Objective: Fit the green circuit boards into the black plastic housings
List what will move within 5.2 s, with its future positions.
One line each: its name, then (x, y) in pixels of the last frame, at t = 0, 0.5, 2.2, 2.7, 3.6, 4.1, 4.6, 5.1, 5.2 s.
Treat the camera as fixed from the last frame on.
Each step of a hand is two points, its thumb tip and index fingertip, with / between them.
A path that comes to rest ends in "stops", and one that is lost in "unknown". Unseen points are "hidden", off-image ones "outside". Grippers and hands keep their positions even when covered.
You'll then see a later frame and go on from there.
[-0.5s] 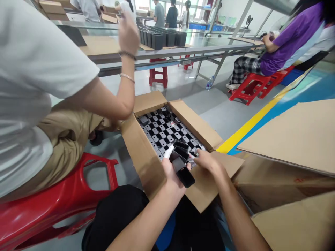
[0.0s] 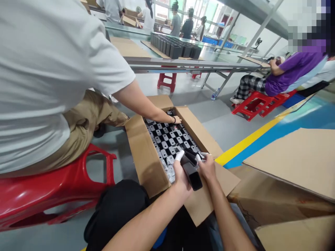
bunch of black plastic housings: (191, 174) (199, 183) (181, 170) (181, 170) (182, 169) (180, 171) stops
few black plastic housings: hidden hidden (196, 143) (195, 163) hidden hidden hidden hidden hidden
right hand: (197, 155)/(200, 153) (188, 148)/(190, 144) (202, 150)/(198, 138) (203, 173)/(199, 165) (194, 172)/(187, 165) (193, 172)/(185, 166) (191, 133)/(192, 134) (175, 139)/(177, 136) (175, 140)/(177, 136)

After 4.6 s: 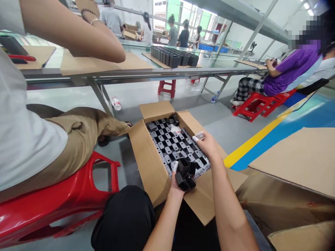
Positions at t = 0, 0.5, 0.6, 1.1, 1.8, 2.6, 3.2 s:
right hand: (194, 138)/(195, 138) (178, 144)/(180, 140) (178, 144)/(180, 140) (179, 144)/(180, 140) (177, 143)/(179, 139) (180, 147)/(181, 142) (180, 147)/(180, 143)

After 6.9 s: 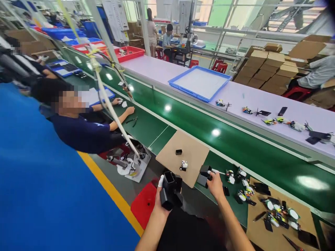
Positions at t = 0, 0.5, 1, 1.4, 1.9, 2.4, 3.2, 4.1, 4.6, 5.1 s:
bunch of black plastic housings: (171, 190) (173, 140) (179, 140) (180, 144) stops
small bunch of black plastic housings: (205, 176) (192, 149) (194, 151) stops
black plastic housing: hidden hidden hidden hidden hidden (169, 161) (175, 172) (167, 171) (174, 173) (181, 176)
green circuit board with black end cap: (184, 165) (184, 165) (184, 165) (184, 165) (184, 165) (184, 165) (184, 165) (185, 163) (186, 160) (191, 187)
left hand: (165, 177)/(170, 176) (170, 132)/(173, 133) (175, 134)/(178, 133) (179, 139)/(179, 138) (178, 137)/(177, 138) (169, 150)/(172, 154) (174, 179)/(177, 169) (169, 178)/(171, 169) unknown
right hand: (203, 175)/(205, 172) (195, 151)/(194, 148) (175, 145)/(180, 138) (179, 145)/(179, 140) (181, 146)/(180, 143) (168, 172)/(176, 166) (171, 175)/(178, 169) (183, 164)/(186, 167) (182, 161)/(187, 161) (188, 194)/(196, 187)

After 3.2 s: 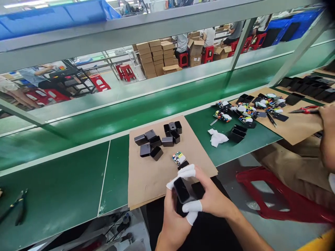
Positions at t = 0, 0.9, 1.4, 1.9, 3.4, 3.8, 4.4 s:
black plastic housing: (183, 193) (170, 211) (184, 197) (199, 182) (195, 218) (194, 217) (191, 216)
green circuit board with black end cap: (180, 160) (178, 159) (176, 154) (237, 179) (217, 225) (207, 224) (203, 223)
left hand: (194, 205)/(178, 181) (185, 218)/(172, 195) unknown
right hand: (184, 213)/(180, 180) (179, 162)/(187, 161) (172, 159)/(177, 153) (261, 205)/(240, 166) outside/(215, 204) outside/(201, 202) outside/(199, 207)

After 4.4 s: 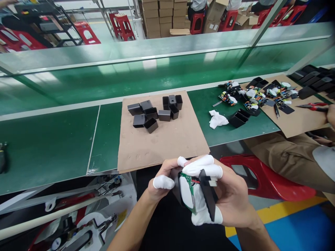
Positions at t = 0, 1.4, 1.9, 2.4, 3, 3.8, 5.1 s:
black plastic housing: (179, 185) (150, 183) (133, 178) (132, 142) stops
black plastic housing: (151, 125) (151, 125) (145, 133) (143, 136) (156, 138) (161, 180) (157, 182)
green circuit board with black end cap: (192, 192) (170, 133) (171, 135) (173, 135) (190, 143) (172, 192) (164, 187)
left hand: (173, 185)/(186, 172) (155, 201)/(156, 170) (142, 185)/(134, 162) (140, 149)/(121, 133) (160, 145)/(155, 130) (170, 190)/(158, 162) (170, 192)/(153, 168)
right hand: (187, 216)/(190, 178) (166, 135)/(170, 132) (144, 139)/(142, 125) (170, 138)/(173, 131) (193, 150)/(186, 137) (181, 234)/(172, 169) (164, 210)/(164, 173)

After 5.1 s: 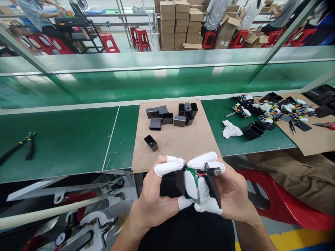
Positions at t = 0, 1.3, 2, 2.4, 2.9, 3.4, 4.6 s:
black plastic housing: (182, 181) (188, 176) (185, 178) (184, 178) (184, 177) (185, 178) (177, 157)
green circuit board with black end cap: (195, 185) (213, 180) (198, 178) (195, 178) (194, 177) (194, 177) (180, 154)
left hand: (193, 194)/(182, 166) (196, 194)/(183, 162) (198, 198)/(184, 163) (197, 196)/(183, 163) (196, 197)/(183, 163) (199, 200)/(185, 163) (170, 155)/(176, 153)
right hand: (192, 209)/(194, 172) (217, 207)/(216, 164) (197, 201)/(199, 164) (193, 201)/(195, 165) (191, 198)/(193, 164) (190, 196)/(190, 165) (192, 143)/(183, 141)

